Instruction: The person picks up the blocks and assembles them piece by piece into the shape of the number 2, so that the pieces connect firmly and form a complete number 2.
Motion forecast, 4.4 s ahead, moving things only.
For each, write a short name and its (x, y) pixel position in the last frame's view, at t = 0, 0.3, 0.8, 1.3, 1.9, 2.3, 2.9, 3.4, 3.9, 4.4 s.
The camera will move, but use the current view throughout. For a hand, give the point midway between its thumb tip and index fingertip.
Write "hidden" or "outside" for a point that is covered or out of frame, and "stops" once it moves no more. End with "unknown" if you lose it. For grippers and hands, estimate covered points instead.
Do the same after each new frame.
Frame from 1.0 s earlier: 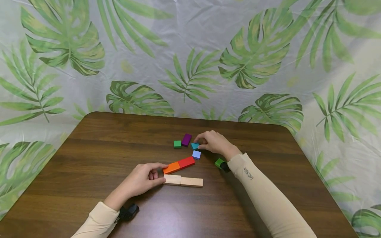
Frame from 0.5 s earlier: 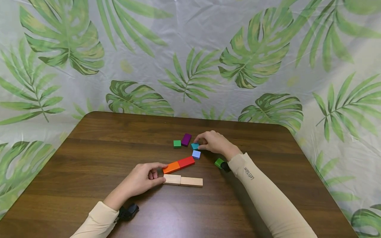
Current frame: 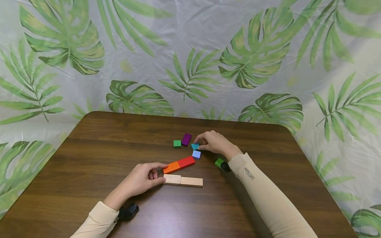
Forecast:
right hand: (199, 146) (198, 147) (199, 147) (199, 146) (205, 147) (215, 154) (223, 163) (223, 166) (224, 164) (223, 158)

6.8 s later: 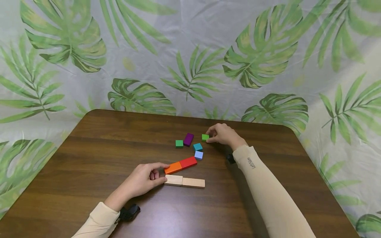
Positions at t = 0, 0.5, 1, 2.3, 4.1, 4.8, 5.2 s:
lime green square block: (205, 138) (204, 137) (200, 138) (189, 138) (192, 140) stops
purple rectangular block: (189, 139) (189, 139) (189, 139) (180, 139) stops
right hand: (208, 138) (209, 137) (204, 137) (194, 137) (195, 139) stops

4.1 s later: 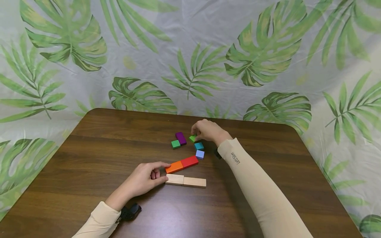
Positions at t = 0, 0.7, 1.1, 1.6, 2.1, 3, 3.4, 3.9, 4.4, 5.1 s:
purple rectangular block: (181, 138) (181, 138) (181, 138) (181, 138) (181, 138) (181, 138) (181, 138) (180, 139) (176, 140) (173, 141)
green square block: (176, 144) (176, 144) (176, 144) (176, 144) (176, 144) (176, 144) (176, 144) (173, 144) (168, 144) (164, 144)
right hand: (196, 138) (196, 139) (196, 140) (195, 140) (195, 140) (191, 136) (186, 137) (183, 137) (179, 140) (177, 140)

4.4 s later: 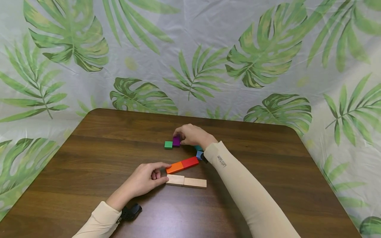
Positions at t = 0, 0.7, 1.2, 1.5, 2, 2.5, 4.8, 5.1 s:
right hand: (179, 141) (178, 141) (182, 141) (182, 141) (183, 139) (186, 138) stops

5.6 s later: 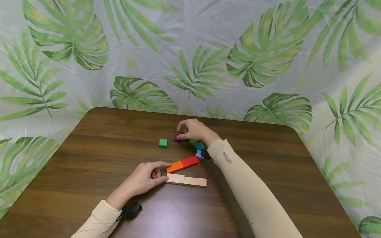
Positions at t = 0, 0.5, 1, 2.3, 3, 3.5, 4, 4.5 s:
right hand: (180, 135) (171, 139) (167, 142) (171, 145) (172, 141) (172, 141) (174, 135) unknown

